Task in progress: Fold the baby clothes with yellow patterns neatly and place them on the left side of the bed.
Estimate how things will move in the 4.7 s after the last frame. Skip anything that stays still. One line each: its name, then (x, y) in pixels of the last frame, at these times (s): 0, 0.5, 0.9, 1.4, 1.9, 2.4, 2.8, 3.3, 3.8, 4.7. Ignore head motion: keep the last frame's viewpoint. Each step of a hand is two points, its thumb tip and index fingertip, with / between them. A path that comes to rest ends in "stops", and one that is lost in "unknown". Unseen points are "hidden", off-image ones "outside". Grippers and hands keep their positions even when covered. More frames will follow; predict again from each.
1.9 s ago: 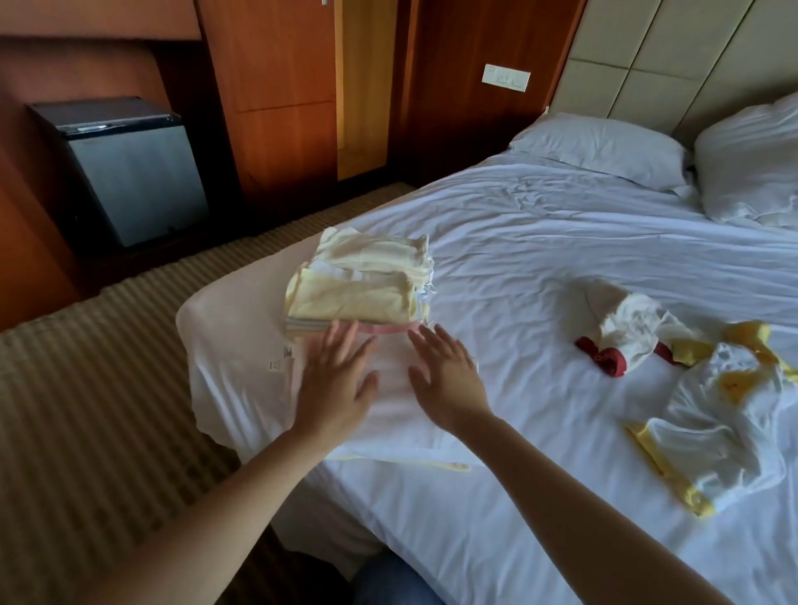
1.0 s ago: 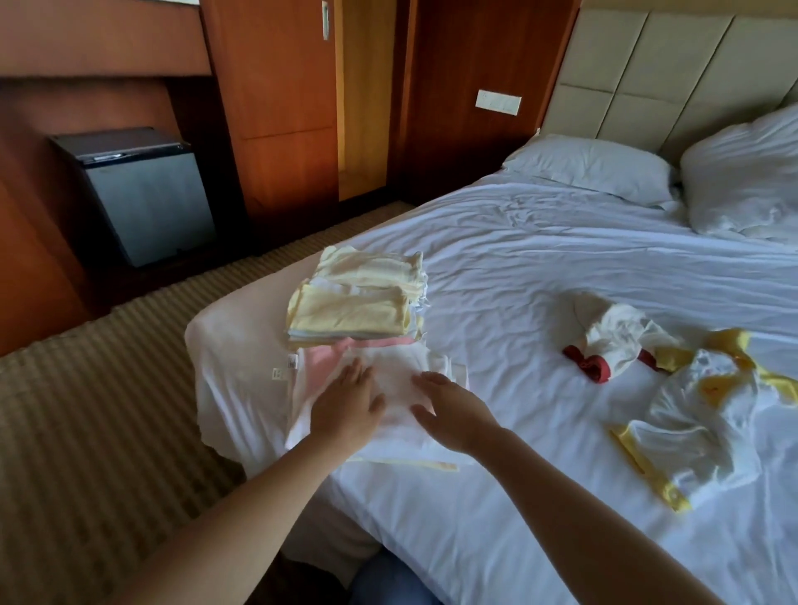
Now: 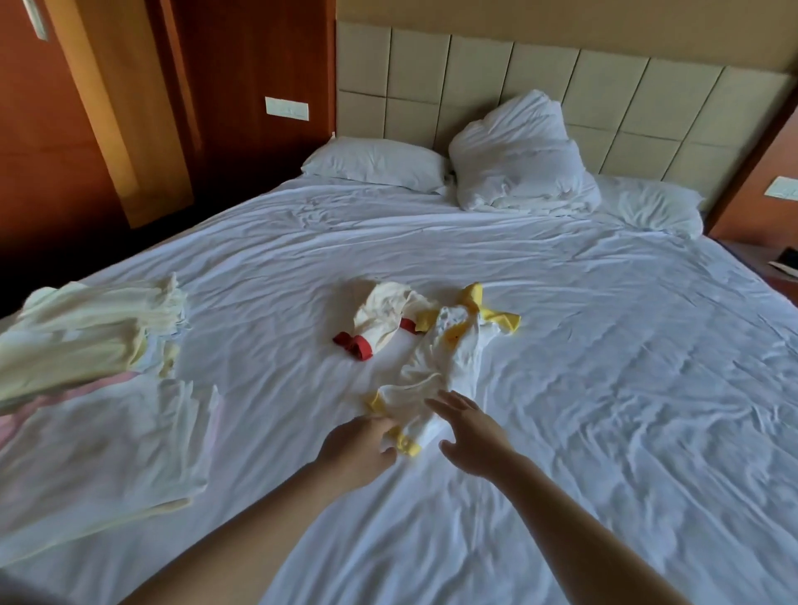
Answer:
white and yellow baby romper: (446, 359) (446, 355) (463, 399) (466, 522) (484, 507) (478, 508) (486, 518) (461, 513) (384, 548) (427, 309)
left hand: (396, 442)/(401, 422) (398, 429)/(407, 417) (394, 441)/(395, 448) (442, 482)/(447, 485) (516, 452)/(524, 423) (496, 451)/(502, 406) (532, 420)/(525, 392) (457, 336)/(456, 332) (318, 305)/(322, 325) (330, 76)/(356, 50)
right hand: (442, 436)/(425, 393) (445, 404)/(444, 403) (456, 466)/(476, 480) (494, 472)/(480, 473) (531, 421)/(523, 395) (527, 422)/(525, 418) (534, 401)/(551, 392) (466, 377)/(472, 367) (369, 382)/(404, 403) (588, 139)/(596, 97)

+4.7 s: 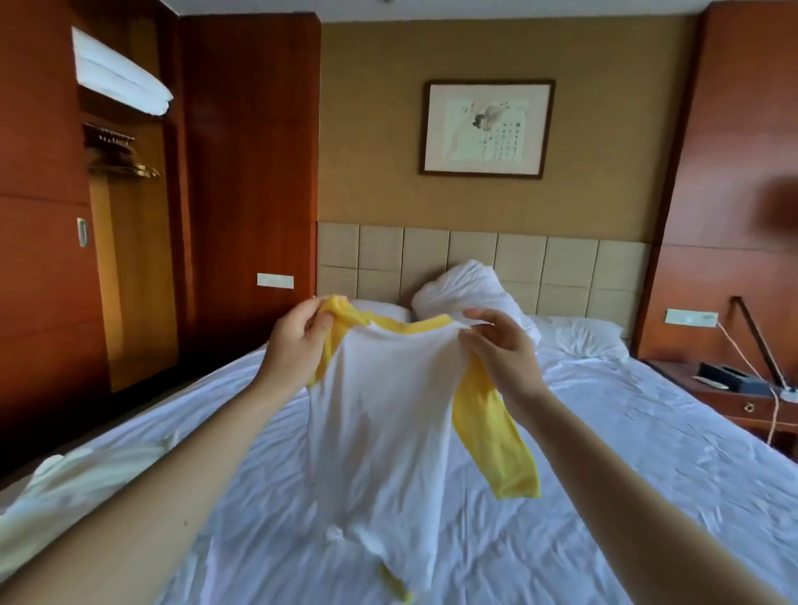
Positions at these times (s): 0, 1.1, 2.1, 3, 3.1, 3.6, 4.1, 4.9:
white and yellow baby romper: (389, 437) outside (425, 574) (548, 462) (538, 471) (520, 322) (495, 508) outside
left hand: (329, 312)/(343, 300) outside (376, 437)/(375, 448) (513, 323)/(479, 323) (494, 350)/(471, 347) (473, 265)/(463, 264) (444, 514)/(430, 517) outside
right hand: (465, 335)/(464, 316) outside (491, 469)/(492, 477) (607, 308)/(609, 309) (595, 323)/(598, 326) (583, 270)/(584, 267) (547, 526)/(550, 526) outside

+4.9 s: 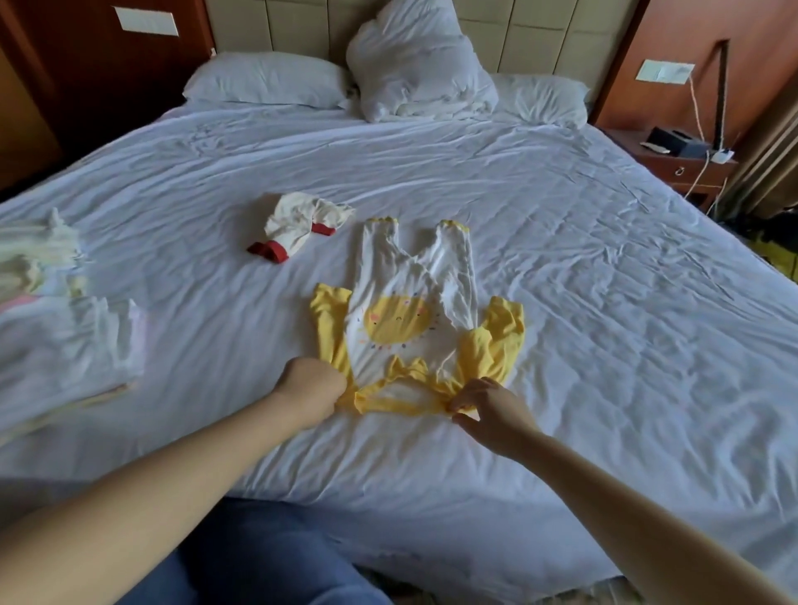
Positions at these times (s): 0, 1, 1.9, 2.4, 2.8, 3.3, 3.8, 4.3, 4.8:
left hand: (324, 390)/(321, 394) (454, 346)/(456, 349) (497, 403)/(488, 401) (487, 386)/(498, 353) (487, 380)/(493, 347) (467, 415)/(477, 384) (415, 371)/(421, 363) (414, 386)/(411, 353) (336, 384)/(339, 368)
right hand: (451, 411)/(445, 406) (495, 348)/(490, 333) (563, 393)/(563, 369) (582, 368)/(562, 343) (564, 352)/(567, 350) (434, 304)/(437, 301) (446, 329)/(433, 325) (429, 381)/(424, 350) (348, 331)/(333, 316)

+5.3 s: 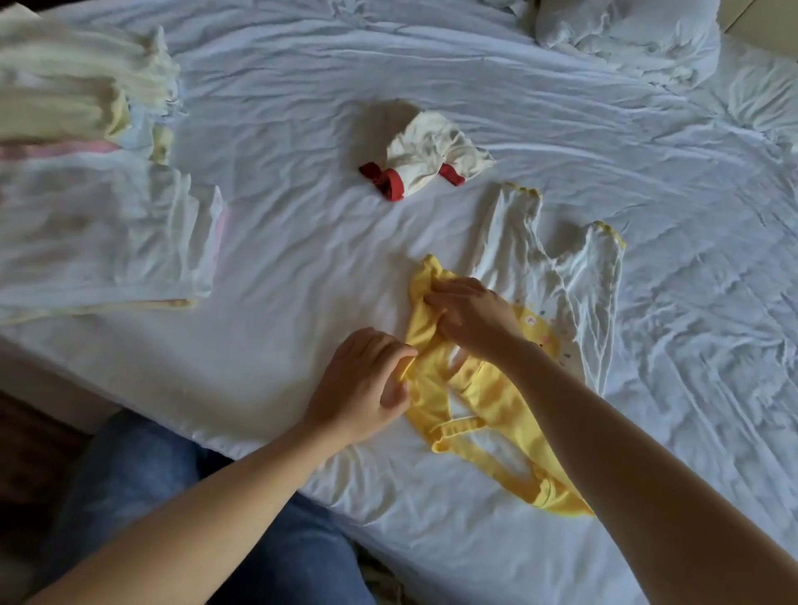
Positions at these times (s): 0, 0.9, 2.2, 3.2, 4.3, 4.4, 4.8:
white and yellow baby romper: (517, 343) (531, 368) (531, 359) (513, 410) (490, 371) (489, 370) (493, 359)
left hand: (405, 384)/(410, 356) (425, 380)/(460, 331) (432, 463)/(466, 416) (448, 470)/(424, 485) (485, 226)/(466, 222) (484, 226)/(469, 223) (473, 206)/(465, 206)
right hand: (442, 320)/(424, 292) (547, 354)/(538, 341) (531, 517)/(542, 453) (542, 535)/(550, 526) (520, 220)/(526, 215) (517, 223)/(525, 209) (529, 206)/(530, 197)

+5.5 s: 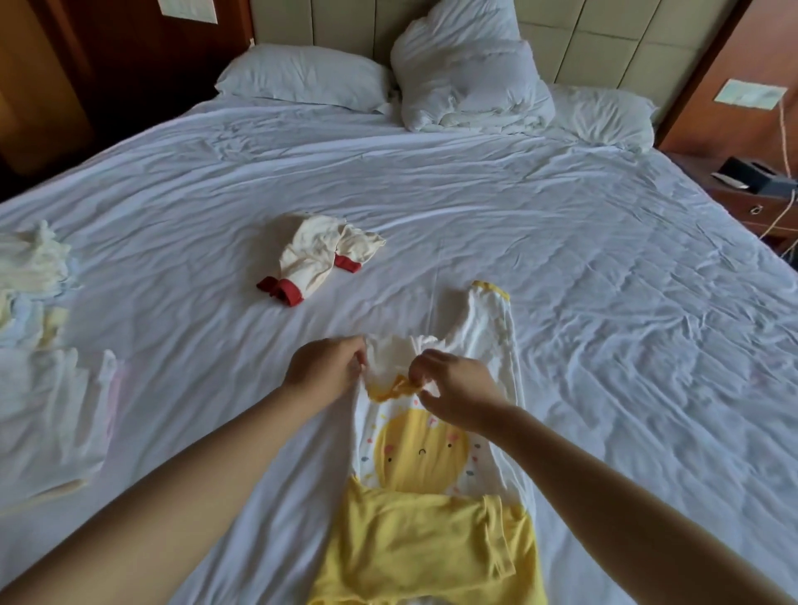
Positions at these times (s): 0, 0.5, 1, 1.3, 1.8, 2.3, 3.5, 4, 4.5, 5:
white and yellow baby romper: (430, 468) (428, 468) (426, 452) (426, 452) (429, 439) (434, 439) (426, 488) (430, 483) (437, 483) (435, 488)
left hand: (358, 365)/(363, 361) (407, 376)/(395, 343) (408, 343)/(409, 340) (456, 320)/(455, 320) (468, 316)/(455, 315) (476, 310)/(463, 304) (435, 405)/(418, 367) (429, 433)/(422, 384) (385, 593)/(401, 523) outside/(392, 575)
right hand: (420, 392)/(413, 381) (431, 360)/(417, 331) (469, 345)/(440, 339) (505, 312)/(491, 312) (497, 305)/(505, 302) (527, 301)/(527, 282) (454, 406)/(460, 363) (459, 420)/(470, 386) outside/(468, 554) outside/(473, 583)

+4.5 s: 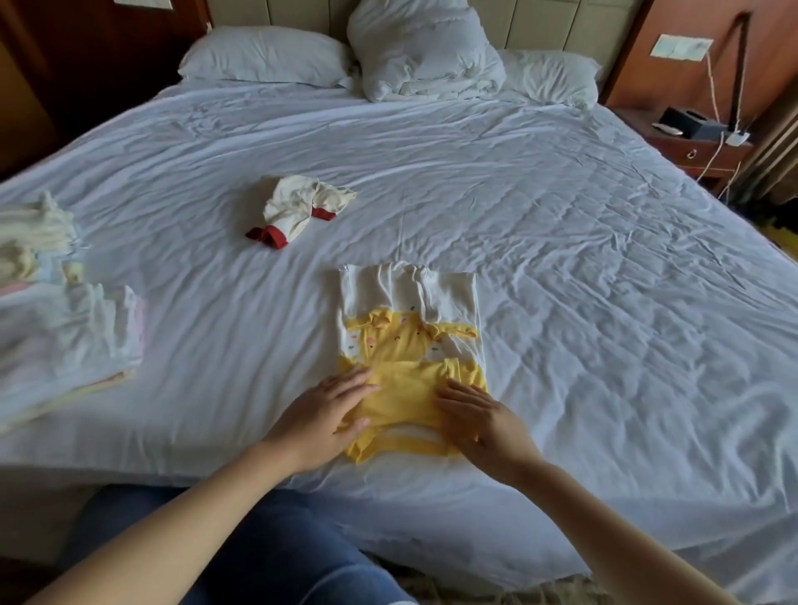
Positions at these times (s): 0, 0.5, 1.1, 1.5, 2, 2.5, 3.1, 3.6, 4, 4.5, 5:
white and yellow baby romper: (409, 359) (407, 360) (409, 373) (408, 327) (403, 320) (403, 321) (405, 325) (406, 324) (405, 321) (406, 316) (246, 305)
left hand: (371, 414)/(381, 379) (343, 446)/(377, 413) (358, 384)/(345, 407) (351, 283)/(330, 304) (360, 265)/(350, 272) (364, 276)/(365, 257) (399, 323)/(392, 290) (398, 320)/(389, 285) (369, 309)/(357, 292) (355, 305)/(360, 282) (159, 298)/(149, 254)
right hand: (442, 421)/(433, 394) (452, 447)/(437, 409) (465, 411)/(466, 421) (463, 288)/(458, 291) (449, 273)/(446, 273) (442, 284)/(431, 265) (417, 313)/(427, 283) (423, 308)/(429, 286) (446, 312)/(452, 294) (451, 309)/(439, 286) (308, 292)/(299, 256)

